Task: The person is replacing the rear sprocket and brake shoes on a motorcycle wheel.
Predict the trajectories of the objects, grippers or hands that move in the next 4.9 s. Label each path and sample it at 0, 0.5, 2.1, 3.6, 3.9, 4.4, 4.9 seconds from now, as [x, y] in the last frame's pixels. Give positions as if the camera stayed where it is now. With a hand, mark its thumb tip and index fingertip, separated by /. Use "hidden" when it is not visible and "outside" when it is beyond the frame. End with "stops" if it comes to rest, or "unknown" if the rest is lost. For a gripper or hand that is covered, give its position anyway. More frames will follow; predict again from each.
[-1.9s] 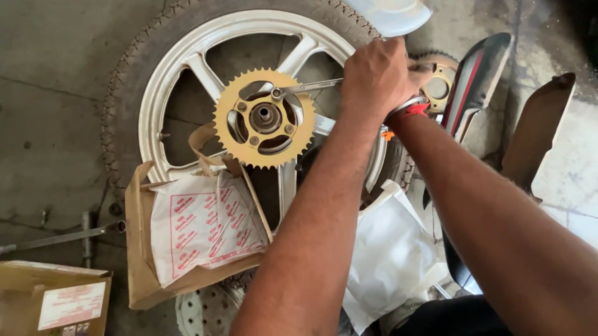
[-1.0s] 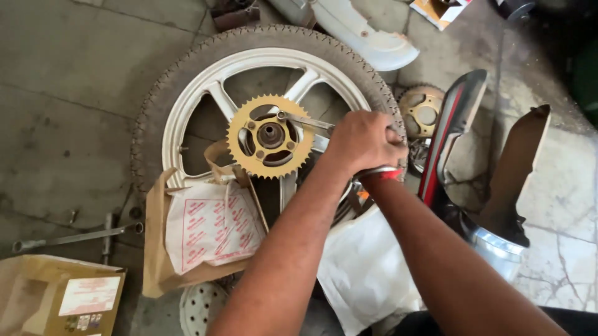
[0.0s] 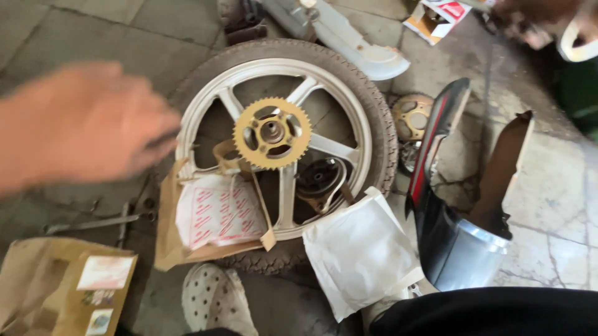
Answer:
long steel ring spanner: [392, 154] [471, 201] [434, 159] stops
black tail cowl with red stripe: [464, 229] [460, 209] [555, 216] stops
white plastic bag: [363, 254] [363, 254] [365, 220] [507, 51] stops
worn curved brake shoe: hidden hidden [409, 137] [419, 132] [441, 132] [445, 110] [413, 99]
small dark coil spring: hidden hidden hidden hidden hidden [452, 107] [473, 107]
left hand: [174, 139]/[159, 119] [188, 201]/[195, 178] [135, 208]/[134, 213] [387, 152]/[381, 146] [432, 139]/[425, 109] [440, 101]/[444, 97] [413, 83]/[412, 91]
right hand: [485, 38]/[481, 40] [478, 181]/[472, 189] [406, 219]/[408, 202] [438, 135]/[440, 134] [458, 128]/[452, 129] [456, 116]/[462, 109] [483, 107]/[480, 98]

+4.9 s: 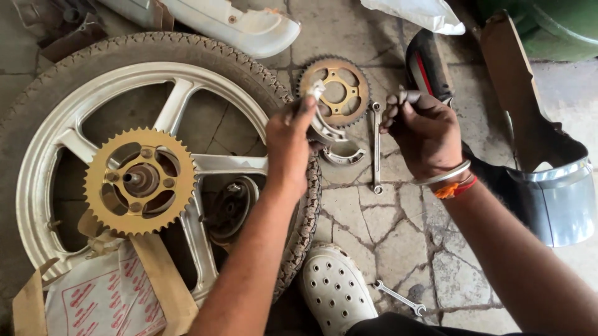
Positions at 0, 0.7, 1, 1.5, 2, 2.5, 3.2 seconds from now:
worn curved brake shoe: [320, 117] [348, 101] [363, 121] [364, 126] [364, 131] stops
worn curved brake shoe: [344, 158] [350, 159] [369, 142] [366, 131] [364, 150] [367, 152] [361, 134]
small dark coil spring: hidden hidden hidden [373, 135] [370, 139] [370, 144] [386, 137]
left hand: [311, 100]/[317, 105] [344, 94]/[336, 85] [348, 108]/[339, 92] [366, 136]/[361, 131] [360, 136]/[361, 137] [362, 149]/[351, 143] [365, 156]/[356, 141]
right hand: [404, 107]/[397, 96] [356, 151]/[349, 143] [380, 149]/[382, 143] [379, 141]/[382, 133] [373, 144]/[375, 137] [372, 153]/[375, 144] [392, 134]/[394, 128]

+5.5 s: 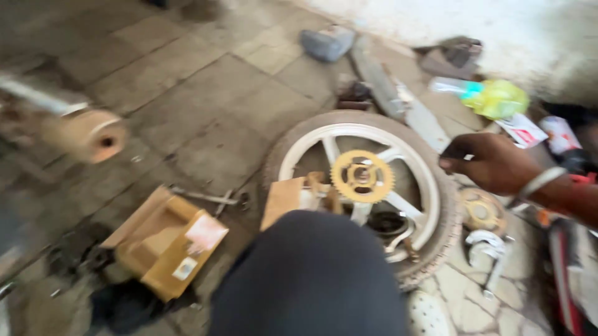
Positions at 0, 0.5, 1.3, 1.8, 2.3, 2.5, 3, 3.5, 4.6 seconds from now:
yellow and red brake shoe box: hidden hidden [492, 89] [493, 92] [498, 83] [491, 83] [476, 62] [568, 39] [308, 73]
new silver brake shoe: hidden hidden hidden hidden [441, 102] [435, 93] hidden hidden [469, 170]
new silver brake shoe: hidden hidden hidden hidden [442, 127] [442, 120] hidden hidden [462, 190]
right hand: [440, 165]/[449, 162] [450, 159]/[451, 162] [507, 129]/[498, 129] [462, 123]/[468, 131] [470, 112]/[464, 112] [477, 101]/[468, 107] [516, 70]/[482, 87] [505, 73]/[473, 76] [484, 153]/[470, 161]

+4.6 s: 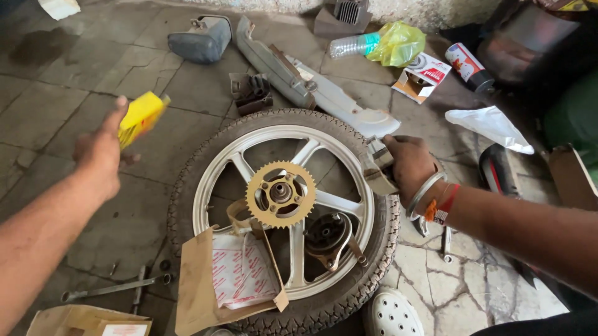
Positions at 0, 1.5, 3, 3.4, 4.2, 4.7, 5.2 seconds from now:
yellow and red brake shoe box: [140, 118] [179, 138] stops
new silver brake shoe: [378, 154] [272, 162] [306, 157] [306, 154] [283, 148] [278, 142] [288, 142]
new silver brake shoe: [377, 179] [384, 212] [375, 219] [375, 219] [375, 219] [387, 213] [368, 145]
left hand: [133, 107]/[128, 129] [297, 159]/[290, 170] [294, 124]/[318, 127] [298, 126]/[316, 128] [294, 130]/[298, 137] [293, 125]/[292, 132] [300, 121]/[301, 130]
right hand: [386, 132]/[377, 142] [383, 188]/[373, 175] [321, 135]/[334, 126] [318, 137]/[327, 131] [385, 206]/[404, 210] [389, 213]/[404, 218] [371, 161]/[391, 144]

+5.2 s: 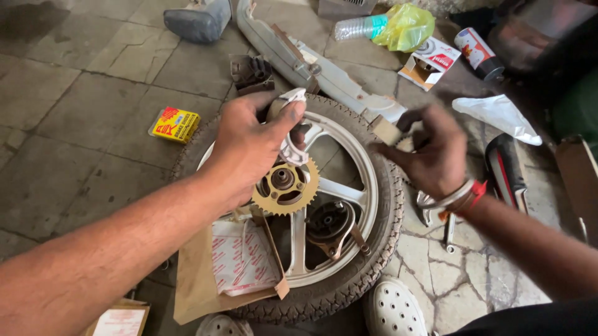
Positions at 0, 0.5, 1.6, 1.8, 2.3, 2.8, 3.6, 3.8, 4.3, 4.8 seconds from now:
new silver brake shoe: [289, 129] [311, 117] [304, 129] [300, 152] [295, 152] [283, 115] [295, 167] [281, 150] [289, 138] [290, 135]
new silver brake shoe: [388, 133] [366, 131] [383, 125] [392, 135] [380, 138] [352, 87] [362, 177] [337, 158] [353, 144] [345, 147]
small dark coil spring: hidden hidden [334, 115] [335, 123] [324, 125] [313, 127] hidden hidden hidden hidden
small dark coil spring: hidden hidden hidden hidden hidden hidden [332, 148] [332, 140] [331, 115] [318, 117]
left hand: [302, 106]/[303, 116] [335, 107]/[335, 117] [320, 108]/[323, 114] [320, 118]/[328, 117] [337, 116]/[333, 119] [298, 62]/[299, 82] [330, 172]/[336, 162] [311, 147]/[320, 142] [314, 142]/[327, 130] [313, 145]/[323, 128]
right hand: [377, 149]/[398, 131] [376, 131]/[377, 129] [375, 150]/[368, 138] [375, 157]/[369, 144] [370, 154]/[359, 148] [336, 148]/[330, 151] [345, 159]/[342, 153] [374, 128]/[358, 116] [340, 129]/[335, 106] [327, 127]/[332, 114]

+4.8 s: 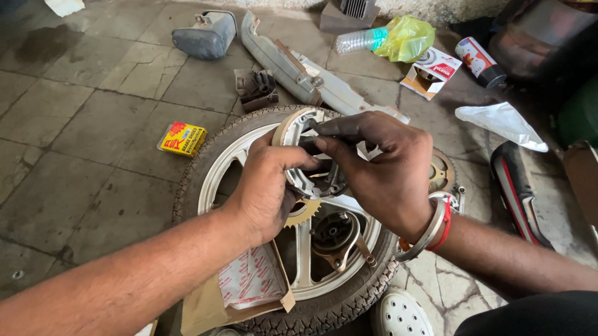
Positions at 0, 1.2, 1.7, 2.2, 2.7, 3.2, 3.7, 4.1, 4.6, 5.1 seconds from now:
new silver brake shoe: [288, 149] [279, 154] [273, 174] [276, 184] [270, 179] [271, 186] [270, 189] [274, 190] [274, 196] [256, 189]
new silver brake shoe: [332, 163] [316, 164] [323, 171] [325, 183] [325, 185] [324, 190] [325, 193] [329, 194] [325, 195] [304, 187]
small dark coil spring: hidden hidden [295, 195] [298, 202] [300, 208] [310, 214] [310, 217] [304, 216] hidden hidden
small dark coil spring: [313, 133] [304, 143] [295, 158] hidden hidden hidden hidden hidden hidden hidden
left hand: [310, 159]/[319, 142] [294, 155]/[308, 152] [284, 167]/[297, 149] [302, 164]/[298, 157] [289, 157]/[290, 161] [297, 168]/[296, 167] [289, 172]/[299, 160] [295, 176]/[305, 160] [300, 162]/[298, 163] [281, 154]/[280, 159]
right hand: [322, 142]/[327, 129] [320, 166]/[311, 169] [324, 169]/[322, 164] [323, 180]/[321, 175] [325, 193]/[322, 168] [324, 194]/[320, 168] [324, 198]/[321, 170] [324, 193]/[323, 167] [323, 194]/[322, 180] [331, 232]/[355, 235]

